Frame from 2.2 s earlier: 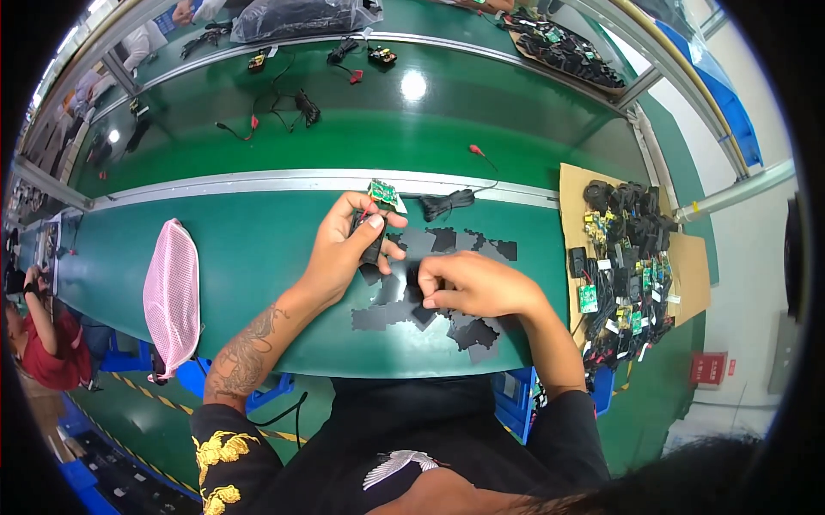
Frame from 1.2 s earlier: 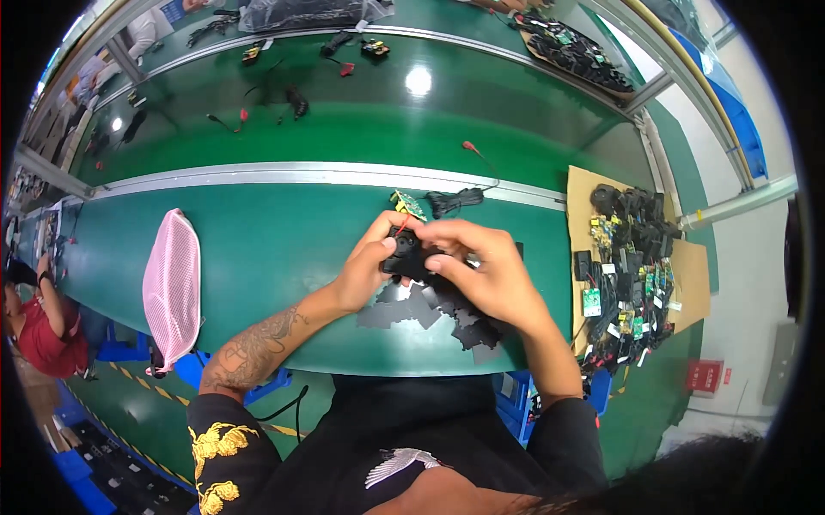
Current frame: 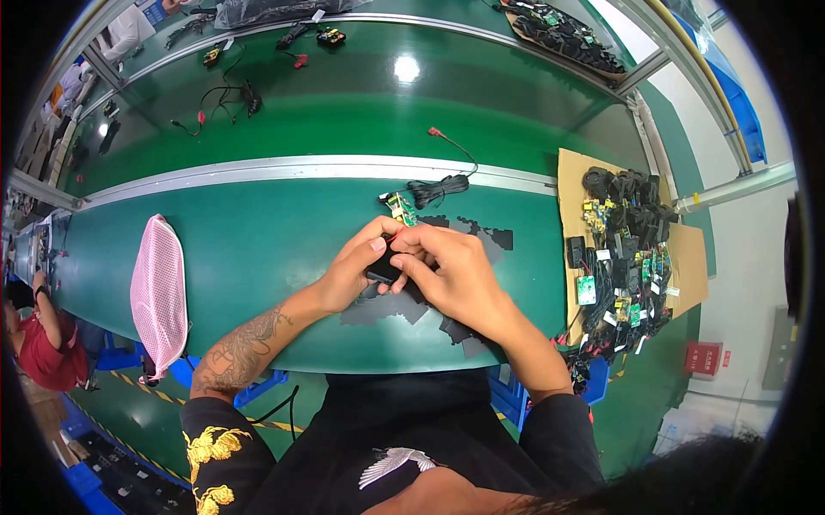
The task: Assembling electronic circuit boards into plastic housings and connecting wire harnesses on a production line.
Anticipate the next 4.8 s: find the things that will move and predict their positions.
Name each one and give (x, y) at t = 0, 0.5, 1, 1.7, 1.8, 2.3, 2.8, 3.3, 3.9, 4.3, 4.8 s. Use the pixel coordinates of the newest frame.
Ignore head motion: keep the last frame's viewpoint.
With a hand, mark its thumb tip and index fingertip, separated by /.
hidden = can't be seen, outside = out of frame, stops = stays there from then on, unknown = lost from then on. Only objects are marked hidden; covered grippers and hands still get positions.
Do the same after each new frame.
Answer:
power adapter assembly (circuit board, black housing, cable): (389, 241) (391, 246) (390, 247) (391, 247) (393, 240) (392, 231) (387, 272) (397, 262) (372, 249) (379, 241) (390, 228)
left hand: (382, 236)/(410, 240) (382, 232)/(408, 246) (377, 225)/(405, 247) (385, 235)/(408, 248) (386, 235)/(408, 241) (391, 243)/(402, 234) (382, 279)/(392, 279) (367, 253)/(382, 237) (367, 231)/(370, 207) (366, 231)/(371, 208) (370, 230)/(378, 212)
right hand: (399, 259)/(397, 249) (393, 260)/(394, 249) (392, 264)/(393, 254) (390, 261)/(398, 254) (394, 259)/(400, 250) (402, 261)/(419, 212) (413, 275)/(392, 244) (408, 278)/(411, 252) (373, 274)/(383, 238) (384, 260)/(396, 233) (403, 241)/(408, 227)

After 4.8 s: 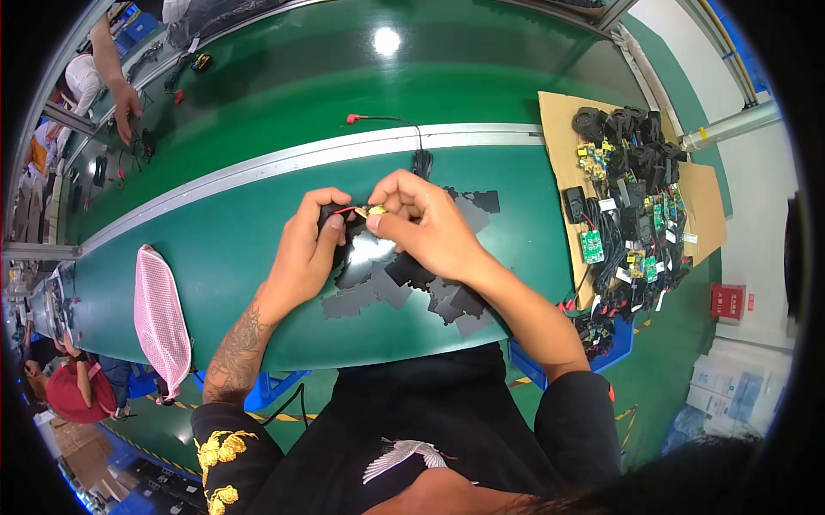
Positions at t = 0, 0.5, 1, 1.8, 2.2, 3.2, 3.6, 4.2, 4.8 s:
power adapter assembly (circuit board, black housing, cable): (357, 214) (348, 230) (354, 236) (351, 251) (344, 262) (348, 228) (327, 231) (243, 76) (210, 74)
left hand: (338, 219)/(343, 198) (331, 219)/(334, 196) (345, 238)/(344, 205) (347, 239)/(339, 217) (356, 247)/(327, 234) (370, 275)/(327, 195) (348, 251)/(312, 194) (242, 51)/(239, 49) (209, 57)/(203, 65)
right hand: (372, 226)/(376, 209) (350, 251)/(358, 225) (348, 253)/(350, 220) (352, 267)/(346, 236) (344, 278)/(340, 238) (357, 248)/(353, 222) (361, 257)/(328, 224) (343, 320)/(314, 311) (338, 327)/(337, 320)

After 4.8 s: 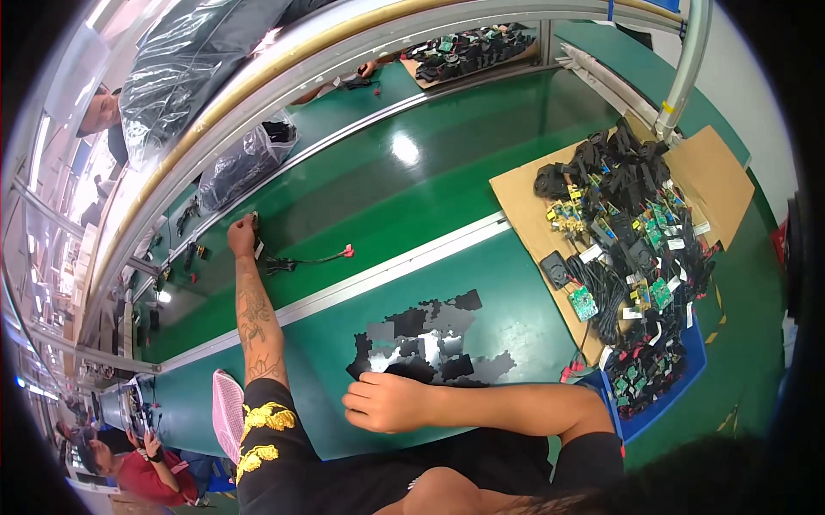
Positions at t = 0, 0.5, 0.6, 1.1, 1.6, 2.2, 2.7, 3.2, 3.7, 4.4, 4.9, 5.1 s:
power adapter assembly (circuit board, black housing, cable): hidden hidden hidden hidden (604, 234) (284, 339) (345, 347) (336, 336) (342, 338) (355, 345) stops
small black insulating sheet: hidden hidden hidden hidden hidden hidden (372, 329) (377, 323) (343, 333) (338, 370) (337, 361) (336, 359)
left hand: (245, 213)/(243, 219) (338, 320)/(341, 315) (353, 345)/(355, 341) (354, 350)/(357, 348) (356, 349)/(359, 346) (366, 343)/(318, 302) (332, 339)/(350, 357) (346, 347)/(344, 326) (337, 335)/(344, 332) (342, 345)/(361, 337) (357, 374)/(363, 338) (361, 367)/(363, 337)
right hand: (369, 418)/(366, 412) (368, 393)/(353, 377) (398, 374)/(386, 354) (593, 328)/(618, 308) (671, 235)/(657, 222) (358, 266)/(359, 239) (394, 245)/(403, 234) (396, 329)/(391, 310) (370, 336)/(351, 312) (362, 364)/(356, 353) (363, 360)/(354, 355) (368, 357)/(351, 351)

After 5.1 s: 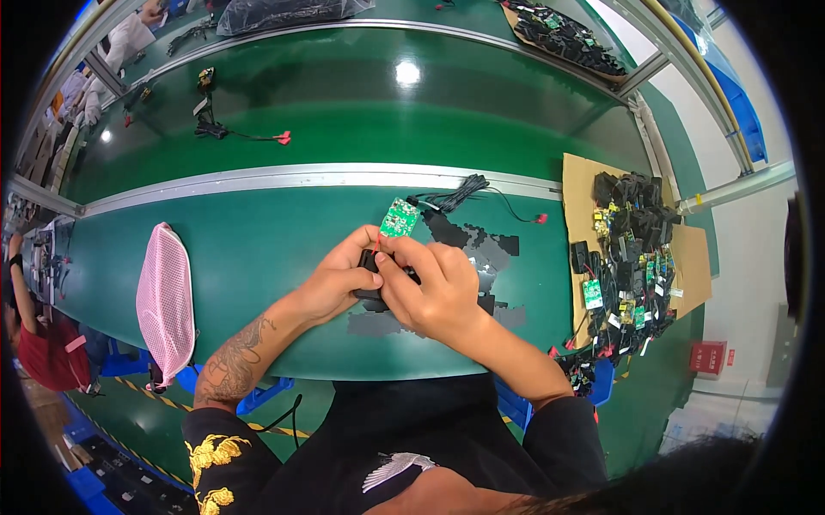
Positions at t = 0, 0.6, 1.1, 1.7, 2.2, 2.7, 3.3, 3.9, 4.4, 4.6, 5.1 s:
power adapter assembly (circuit board, black housing, cable): (385, 245) (392, 266) (392, 260) (371, 264) (383, 267) (387, 272) (387, 275) (390, 273) stops
left hand: (379, 280)/(391, 244) (378, 281)/(392, 268) (373, 253)/(379, 244) (351, 244)/(367, 223) (369, 258)/(381, 235) (383, 264)/(389, 238) (383, 267)/(385, 244) (385, 265)/(382, 244) (380, 267)/(376, 246) (377, 266)/(380, 243) (377, 264)/(385, 241)
right hand: (395, 271)/(383, 258) (430, 248)/(415, 233) (411, 270)/(413, 249) (373, 294)/(377, 259) (380, 284)/(394, 262) (382, 284)/(391, 261) (381, 300)/(394, 246) (386, 292)/(395, 258) (383, 292)/(408, 251) (387, 291)/(409, 248) (394, 284)/(404, 255)

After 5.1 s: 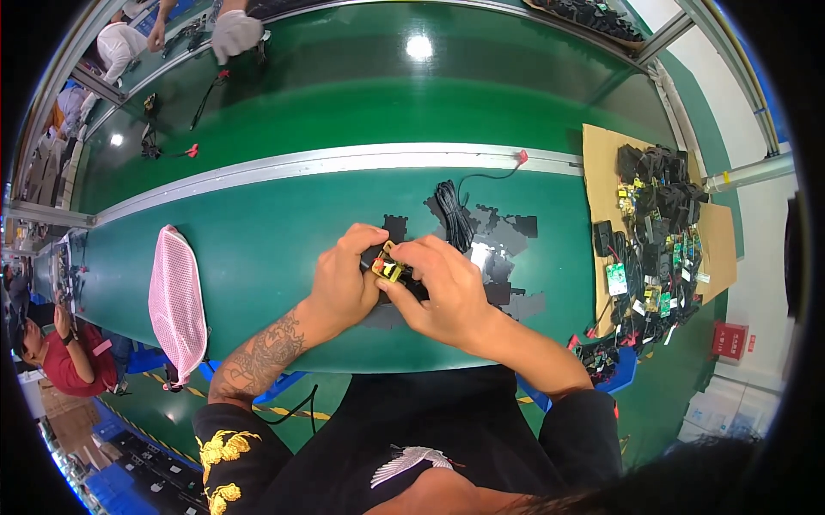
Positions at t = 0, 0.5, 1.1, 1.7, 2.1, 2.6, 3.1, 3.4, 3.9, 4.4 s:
power adapter assembly (circuit board, black housing, cable): (384, 263) (384, 272) (385, 254) (389, 253) (387, 245) (357, 266) (342, 232) (396, 160) (289, 26) (280, 43)
left hand: (373, 256)/(376, 233) (394, 270)/(381, 239) (390, 294)/(382, 219) (386, 289)/(382, 217) (390, 283)/(380, 214) (396, 256)/(386, 221) (340, 222)/(332, 185) (362, 150)/(359, 125) (297, 22)/(280, 17) (277, 32)/(262, 39)
right hand: (388, 280)/(393, 250) (380, 286)/(387, 259) (384, 269)/(386, 246) (386, 267)/(389, 248) (384, 265)/(384, 242) (398, 286)/(382, 243) (375, 272)/(384, 222) (417, 229)/(418, 207) (412, 217)/(417, 181) (398, 225)/(410, 208)

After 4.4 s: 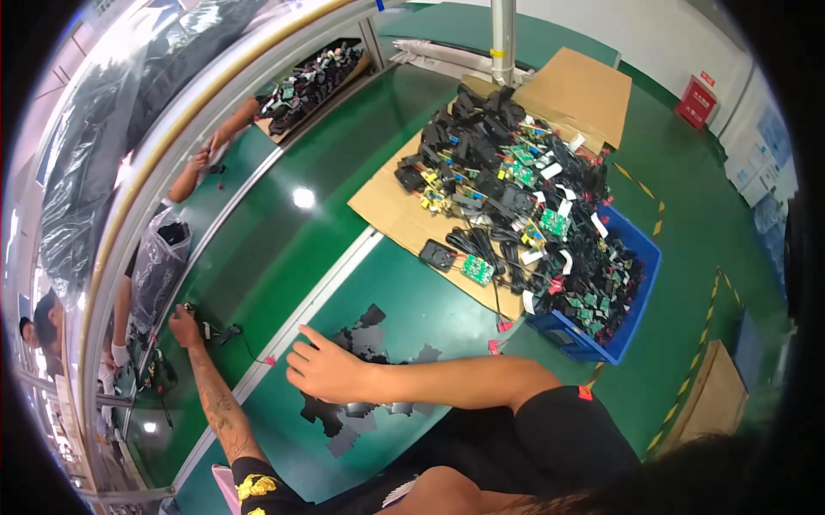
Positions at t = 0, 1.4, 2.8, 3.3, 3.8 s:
power adapter assembly (circuit board, black housing, cable): (188, 310) (166, 350) stops
power adapter assembly (circuit board, black housing, cable): (463, 264) (618, 192) (610, 275) (684, 166) (552, 200)
left hand: (181, 303)/(178, 312) (307, 402)/(307, 399) (305, 397)/(307, 392) (323, 392)/(322, 388) (305, 400)/(306, 395)
right hand: (310, 382)/(304, 370) (627, 227)/(625, 211) (658, 280)/(618, 260) (732, 207)/(700, 163) (626, 213)/(552, 170)

